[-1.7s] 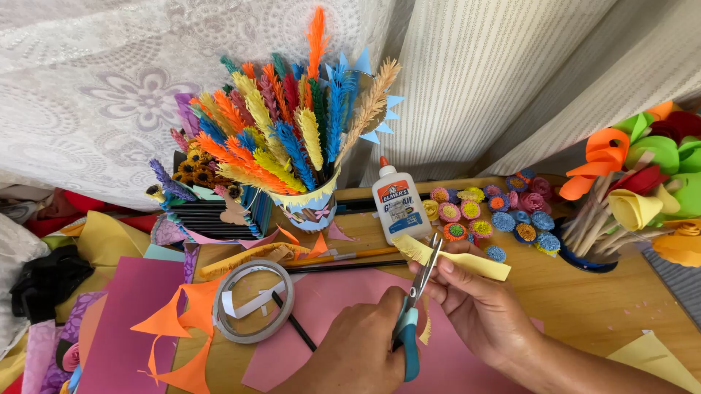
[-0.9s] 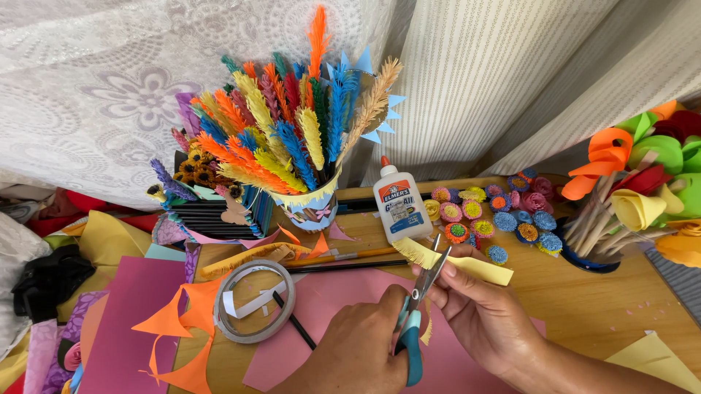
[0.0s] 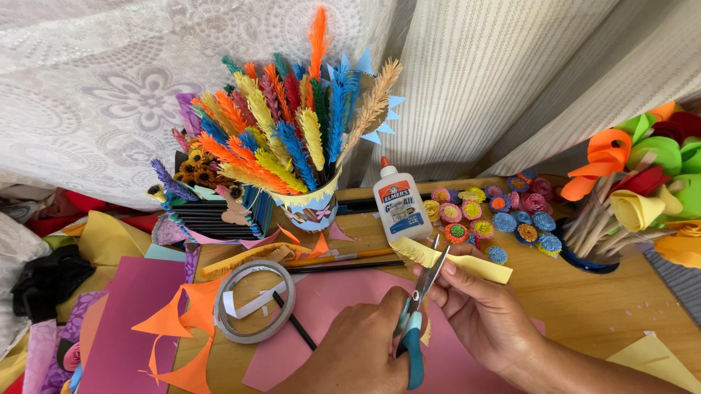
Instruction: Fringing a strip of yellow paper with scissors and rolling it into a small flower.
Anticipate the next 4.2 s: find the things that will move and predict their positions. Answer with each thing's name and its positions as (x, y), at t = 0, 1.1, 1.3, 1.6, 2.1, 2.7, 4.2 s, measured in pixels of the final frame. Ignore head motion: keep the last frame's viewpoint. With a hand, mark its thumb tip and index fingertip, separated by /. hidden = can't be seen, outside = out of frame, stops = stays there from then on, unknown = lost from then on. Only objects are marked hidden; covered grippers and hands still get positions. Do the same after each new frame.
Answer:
left hand: (404, 355)/(414, 333) (410, 349)/(417, 333) (411, 348)/(420, 330) (414, 349)/(423, 326) (412, 358)/(410, 314) (409, 357)/(405, 322) (407, 357)/(415, 334)
right hand: (448, 267)/(451, 253) (455, 252)/(454, 242) (460, 243)/(459, 233) (455, 248)/(454, 234) (445, 268)/(451, 257) stops

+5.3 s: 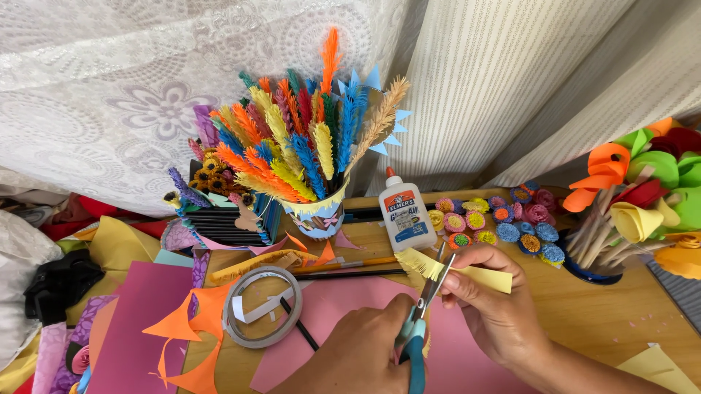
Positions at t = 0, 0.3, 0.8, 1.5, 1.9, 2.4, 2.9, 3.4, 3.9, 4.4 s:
left hand: (414, 363)/(416, 342) (412, 357)/(407, 337) (412, 362)/(410, 337) (409, 359)/(414, 335) (405, 357)/(408, 337) (407, 356)/(403, 334) (408, 362)/(404, 334) (412, 367)/(408, 339) stops

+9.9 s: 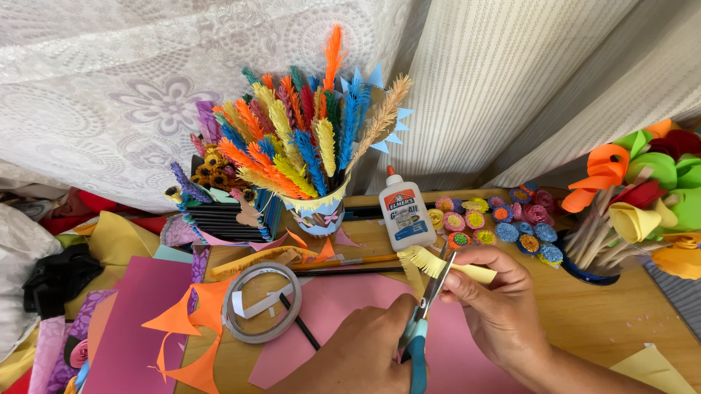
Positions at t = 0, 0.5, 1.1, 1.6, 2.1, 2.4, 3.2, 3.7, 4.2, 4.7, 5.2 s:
left hand: (414, 364)/(406, 341) (409, 362)/(406, 338) (400, 354)/(402, 328) (400, 356)/(402, 330) (408, 360)/(406, 333) (405, 352)/(405, 327) (411, 350)/(408, 330) (403, 356)/(403, 331) (404, 362)/(407, 334) (408, 363)/(406, 339) (404, 357)/(403, 335)

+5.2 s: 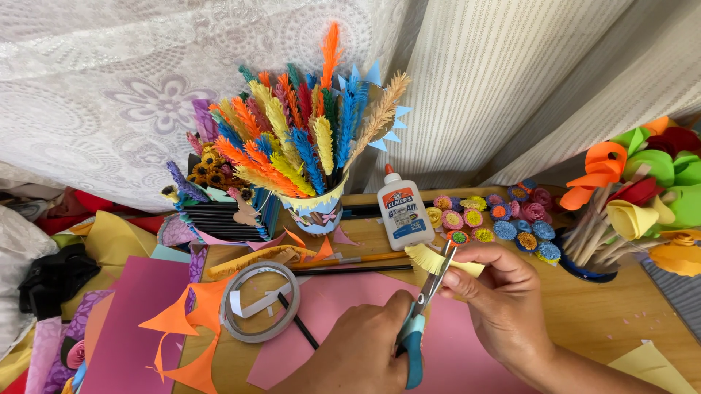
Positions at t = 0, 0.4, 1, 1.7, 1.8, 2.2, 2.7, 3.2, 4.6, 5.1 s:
left hand: (403, 355)/(402, 333) (406, 353)/(403, 335) (404, 356)/(406, 333) (411, 353)/(407, 335) (416, 343)/(406, 323) (400, 355)/(413, 317) (406, 346)/(408, 319) (407, 346)/(412, 326) (409, 347)/(413, 326) (413, 343)/(415, 321)
right hand: (449, 276)/(457, 260) (450, 275)/(457, 259) (448, 278)/(456, 261) (449, 276)/(457, 259) (450, 277)/(457, 249) (456, 268)/(452, 256) (447, 269)/(444, 264) (445, 271)/(443, 266) (450, 268)/(449, 259) (450, 268)/(448, 261)

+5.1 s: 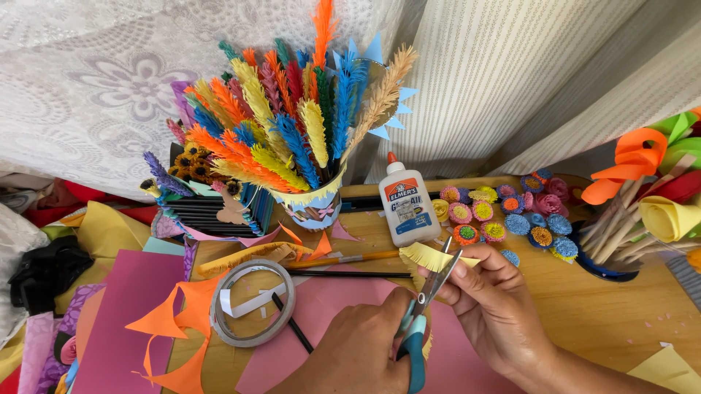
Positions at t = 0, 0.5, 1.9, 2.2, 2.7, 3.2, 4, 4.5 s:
left hand: (417, 351)/(419, 326) (417, 349)/(413, 330) (400, 360)/(412, 328) (400, 362)/(415, 318) (401, 360)/(409, 334) (408, 356)/(409, 331) (406, 358)/(415, 338) (408, 352)/(410, 331)

